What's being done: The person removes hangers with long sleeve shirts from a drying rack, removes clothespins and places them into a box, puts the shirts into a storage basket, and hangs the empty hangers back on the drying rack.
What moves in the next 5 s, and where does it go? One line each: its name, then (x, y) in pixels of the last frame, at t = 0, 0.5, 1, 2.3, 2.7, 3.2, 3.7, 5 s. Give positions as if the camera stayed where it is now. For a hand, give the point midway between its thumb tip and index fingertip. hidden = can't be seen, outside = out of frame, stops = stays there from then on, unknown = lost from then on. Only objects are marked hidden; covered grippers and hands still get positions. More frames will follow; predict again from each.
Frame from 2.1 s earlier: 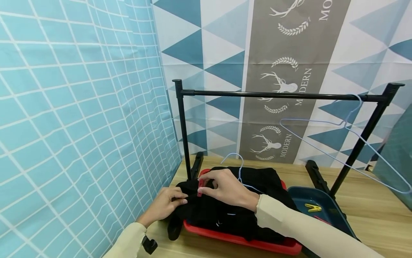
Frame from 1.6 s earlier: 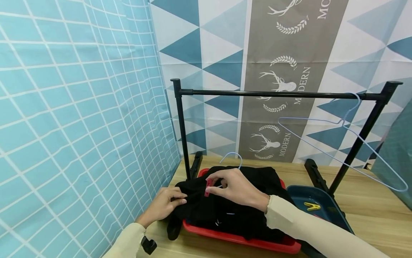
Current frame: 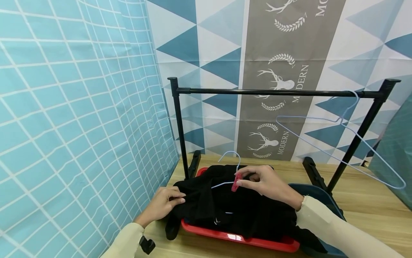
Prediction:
red clothespin: (236, 182) (245, 180) (253, 181) (274, 176) (278, 177) (283, 179) (290, 184) (305, 200)
right hand: (234, 181) (244, 179) (252, 178) (275, 174) (280, 174) (285, 177) (291, 181) (302, 199)

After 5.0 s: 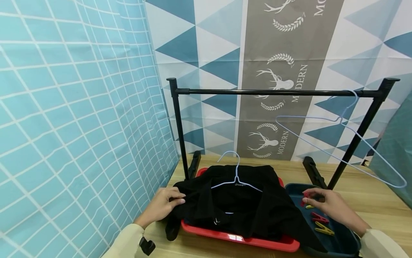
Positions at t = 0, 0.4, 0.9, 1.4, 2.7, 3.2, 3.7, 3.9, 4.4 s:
red clothespin: (305, 200) (308, 204) (309, 206) (308, 210) hidden hidden hidden hidden hidden
light blue wire hanger: (237, 183) (237, 183) (237, 183) (237, 183) (237, 183) (235, 182) (221, 182) (217, 181) (215, 180)
left hand: (182, 201) (182, 201) (182, 201) (182, 201) (182, 200) (182, 197) (192, 189) (196, 184) (200, 179)
right hand: (302, 198) (303, 204) (304, 210) (303, 215) (289, 208) (290, 208) (280, 202) (276, 201) (273, 200)

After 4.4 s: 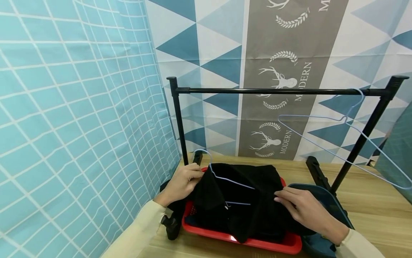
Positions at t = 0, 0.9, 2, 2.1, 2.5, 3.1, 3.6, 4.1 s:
light blue wire hanger: (216, 181) (204, 183) (204, 185) (204, 184) (205, 182) (206, 181) (204, 178) (203, 175)
left hand: (200, 179) (185, 180) (188, 183) (188, 183) (189, 181) (190, 181) (188, 180) (188, 177)
right hand: (274, 202) (282, 197) (276, 201) (276, 199) (270, 200) (268, 204) (271, 198) (269, 196)

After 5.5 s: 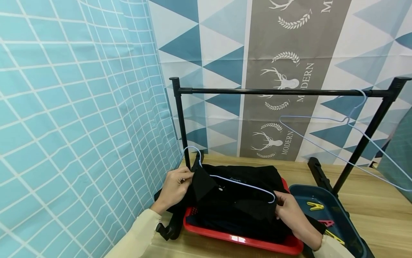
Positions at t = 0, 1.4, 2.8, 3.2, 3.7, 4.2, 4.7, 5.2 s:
light blue wire hanger: (206, 176) (212, 177) (216, 184) (221, 184) (232, 183) (239, 181) (249, 180) (253, 179)
left hand: (191, 179) (197, 179) (199, 183) (200, 184) (201, 187) (201, 188) (200, 190) (197, 193)
right hand: (267, 207) (250, 213) (259, 195) (267, 193) (282, 191) (289, 190) (299, 187) (303, 187)

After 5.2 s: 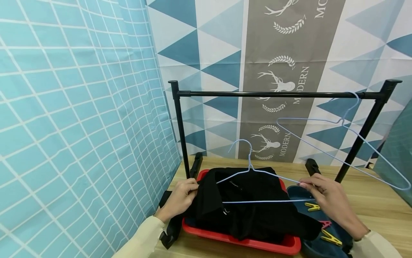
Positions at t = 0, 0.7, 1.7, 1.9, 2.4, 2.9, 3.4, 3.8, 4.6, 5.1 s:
light blue wire hanger: (251, 180) (257, 180) (267, 177) (269, 177) (272, 173) (279, 168) (287, 154) (302, 142) (318, 132) (320, 133)
left hand: (196, 194) (191, 198) (189, 198) (186, 199) (185, 204) stops
right hand: (299, 187) (305, 187) (316, 186) (319, 186) (322, 186) (330, 182) (338, 174) (354, 166) (371, 158) (371, 160)

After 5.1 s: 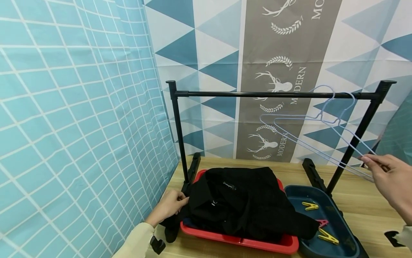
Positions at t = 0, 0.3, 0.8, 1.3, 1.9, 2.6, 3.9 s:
left hand: (184, 204) (184, 205) (184, 205) (184, 205) (184, 205) (184, 204) (200, 186)
right hand: (367, 159) (367, 163) (362, 165) (337, 171) (301, 192) (281, 208) (268, 193)

